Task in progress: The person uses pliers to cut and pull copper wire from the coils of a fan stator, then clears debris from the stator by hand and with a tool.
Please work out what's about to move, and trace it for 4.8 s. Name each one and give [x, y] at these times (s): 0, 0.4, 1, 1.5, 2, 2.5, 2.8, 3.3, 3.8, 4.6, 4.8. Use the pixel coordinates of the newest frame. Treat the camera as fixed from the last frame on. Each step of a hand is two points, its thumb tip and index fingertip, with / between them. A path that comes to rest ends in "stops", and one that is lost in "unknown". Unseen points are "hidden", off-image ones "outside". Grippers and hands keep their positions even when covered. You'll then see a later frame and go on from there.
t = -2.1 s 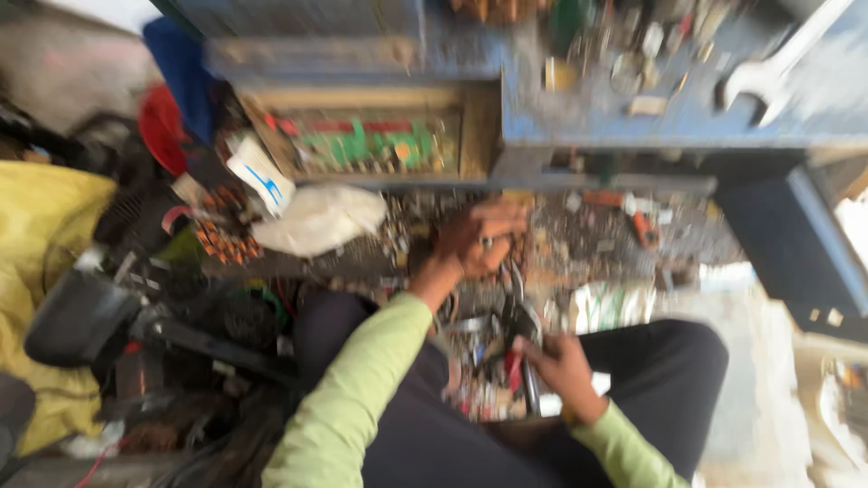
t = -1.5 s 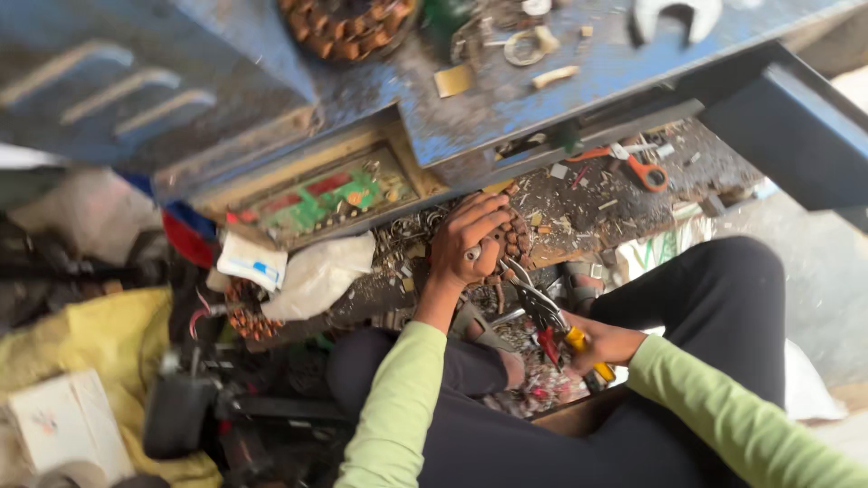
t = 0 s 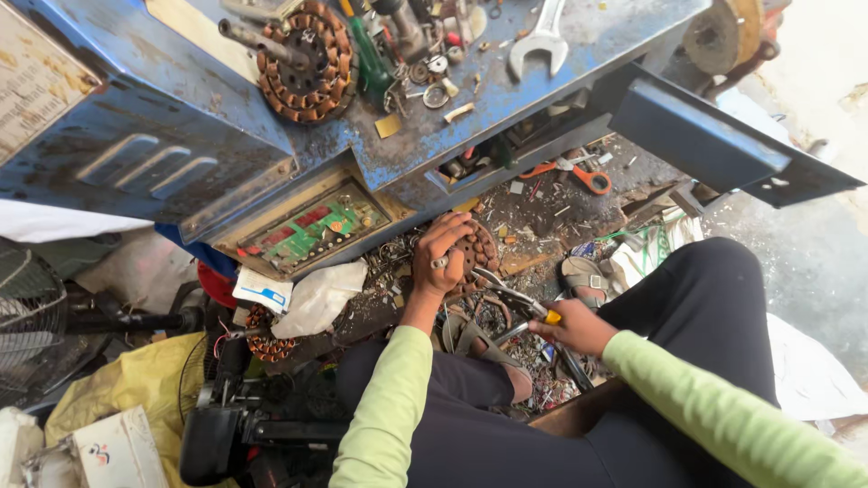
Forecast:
cutting pliers with red and yellow handles: [532, 306] [526, 307] [528, 308] [551, 319] [543, 307] [539, 287] [532, 288] [543, 298] [539, 303] [535, 310] [531, 297]
left hand: [455, 248]/[466, 228] [454, 251]/[466, 231] [456, 241]/[464, 218] [456, 234]/[463, 216] [464, 233]/[470, 212] [465, 236]/[475, 217] [474, 242]/[481, 224] [460, 243]/[470, 225] stops
right hand: [531, 330]/[540, 320] [527, 337]/[517, 330] [519, 321]/[526, 315] [546, 332]/[542, 335] [543, 323]/[552, 325] [541, 294]/[559, 291] [531, 297]/[549, 294] [558, 326]/[529, 285] [548, 337]/[532, 319] [523, 322]/[539, 316] [523, 316]/[535, 312]

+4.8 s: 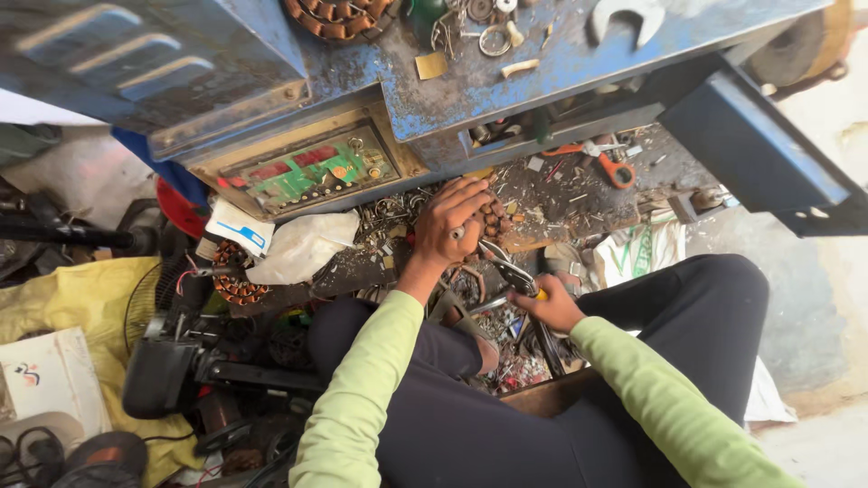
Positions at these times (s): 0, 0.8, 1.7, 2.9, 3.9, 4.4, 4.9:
cutting pliers with red and yellow handles: [523, 282] [512, 281] [545, 301] [525, 287] [526, 291] [518, 294] [518, 292]
left hand: [470, 214]/[482, 196] [461, 216]/[478, 196] [472, 206]/[477, 184] [466, 215]/[476, 195] [464, 221]/[476, 197] [460, 223]/[473, 199] [463, 231]/[474, 203]
right hand: [513, 300]/[524, 297] [501, 302]/[513, 289] [542, 318]/[557, 324] [522, 308]/[535, 312] [515, 306]/[533, 311] [512, 322]/[530, 301] [516, 318]/[515, 316]

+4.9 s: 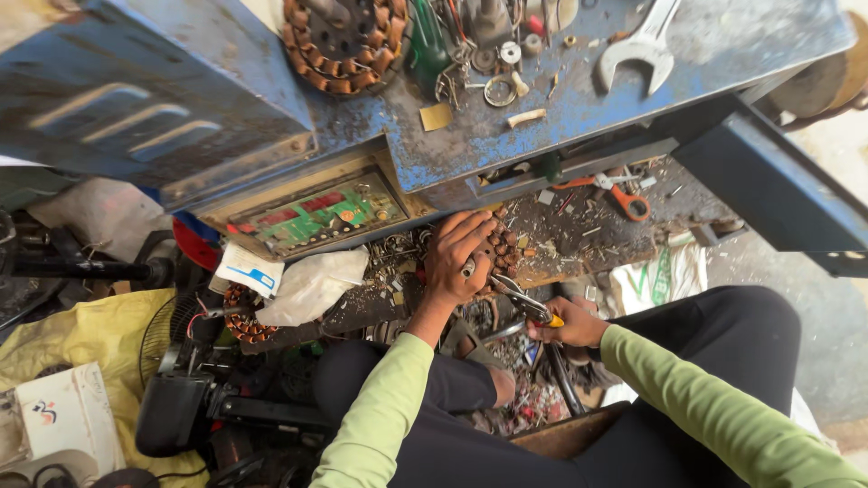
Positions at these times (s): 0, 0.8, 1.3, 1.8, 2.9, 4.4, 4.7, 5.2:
cutting pliers with red and yellow handles: [534, 309] [540, 305] [537, 304] [530, 318] [564, 338] [538, 318] [543, 310] [544, 305]
left hand: [478, 253]/[488, 223] [474, 240]/[486, 214] [477, 244]/[487, 217] [475, 254]/[485, 227] [482, 236]/[483, 200] [483, 240]/[498, 216] stops
right hand: [534, 336]/[532, 333] [528, 337]/[555, 297] [545, 328]/[539, 310] [527, 345]/[516, 336] [556, 358]/[563, 367] [535, 334]/[538, 339] [543, 327]/[555, 334] [546, 319]/[570, 323]

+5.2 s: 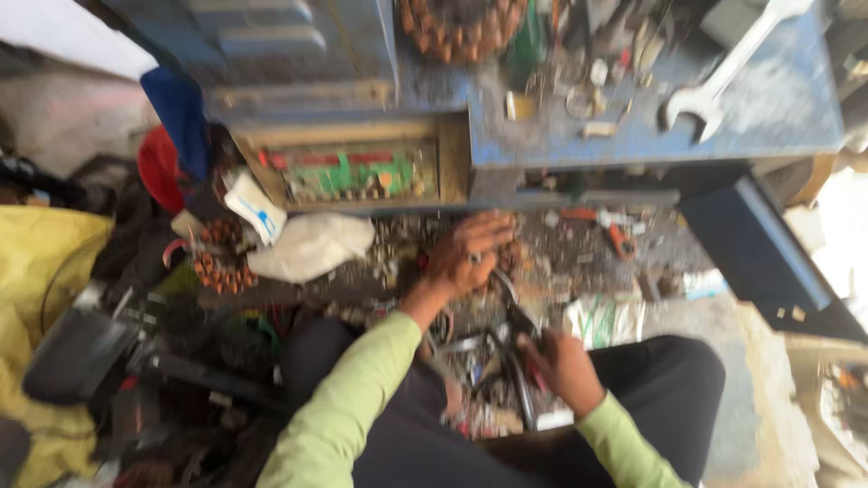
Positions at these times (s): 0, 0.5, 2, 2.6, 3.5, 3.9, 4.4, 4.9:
cutting pliers with red and yellow handles: [523, 328] [527, 327] [523, 326] [491, 341] [538, 348] [542, 331] [556, 346] [545, 329]
right hand: [524, 342]/[544, 351] [530, 366]/[529, 350] [517, 349]/[519, 337] [479, 353]/[489, 351] [529, 363]/[535, 373] [539, 348]/[546, 360] [551, 364]/[556, 373] [546, 346]/[564, 363]

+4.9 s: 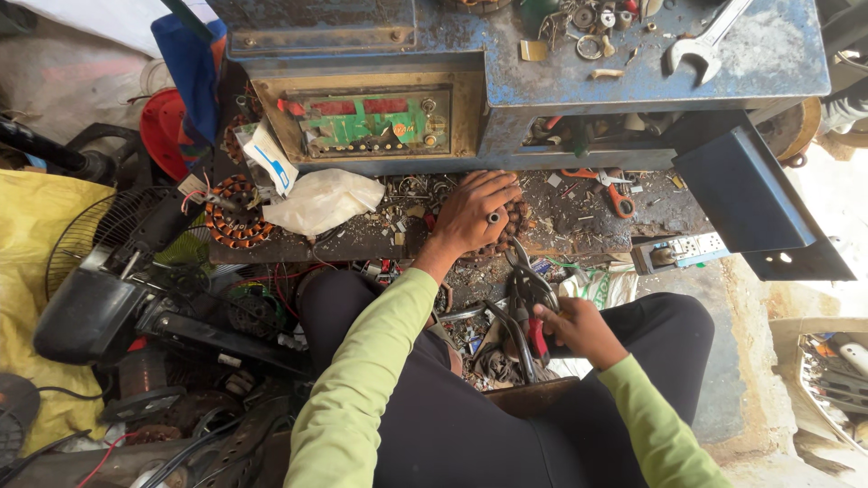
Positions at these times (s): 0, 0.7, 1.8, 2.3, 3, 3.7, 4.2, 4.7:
cutting pliers with red and yellow handles: [537, 294] [519, 290] [513, 300] [515, 299] [501, 306] [500, 293] [489, 299] [478, 316]
round fan stator with dark copper coils and shaft: [490, 218] [483, 218] [485, 226] [482, 224] [482, 231] [482, 218] [474, 225] [473, 236]
left hand: [500, 207]/[514, 190] [498, 213]/[513, 197] [497, 221]/[513, 204] [493, 220]/[509, 203] [490, 226]/[506, 204] [488, 213]/[508, 197] [478, 219]/[501, 201] [474, 225]/[495, 212]
right hand: [538, 309]/[553, 327] [520, 305]/[542, 315] [518, 337]/[507, 312] [516, 332]/[504, 314] [491, 327]/[492, 316] [492, 308]/[510, 303] [486, 319]/[484, 306] [464, 325]/[473, 325]

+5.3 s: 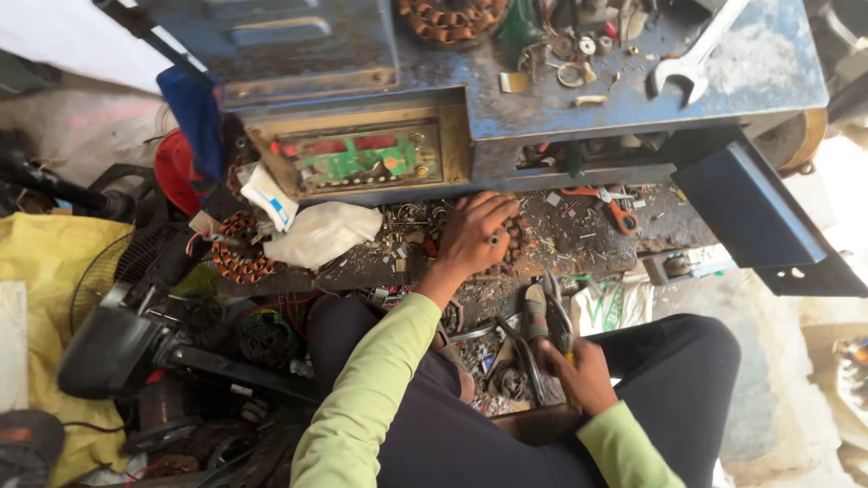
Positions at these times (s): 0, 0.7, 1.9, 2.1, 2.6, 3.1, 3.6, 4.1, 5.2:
cutting pliers with red and yellow handles: [559, 332] [543, 323] [535, 304] [530, 302] [528, 306] [524, 317] [523, 313] [508, 317] [492, 328]
round fan stator with dark copper coils and shaft: [490, 239] [494, 238] [489, 235] [490, 232] [484, 240] [484, 243] [484, 245] [487, 245] [477, 252]
left hand: [499, 223]/[513, 204] [502, 232]/[514, 213] [502, 230]/[516, 207] [498, 226]/[512, 207] [497, 240]/[510, 219] [493, 237]/[507, 220] [492, 243]/[505, 221] [486, 242]/[506, 224] [482, 248]/[501, 233]
right hand: [540, 343]/[569, 358] [543, 342]/[554, 352] [535, 321]/[549, 333] [526, 314]/[537, 316] [529, 329]/[532, 322] [542, 362]/[531, 324] [518, 330]/[528, 323] [502, 335]/[511, 324] [479, 334]/[490, 332]

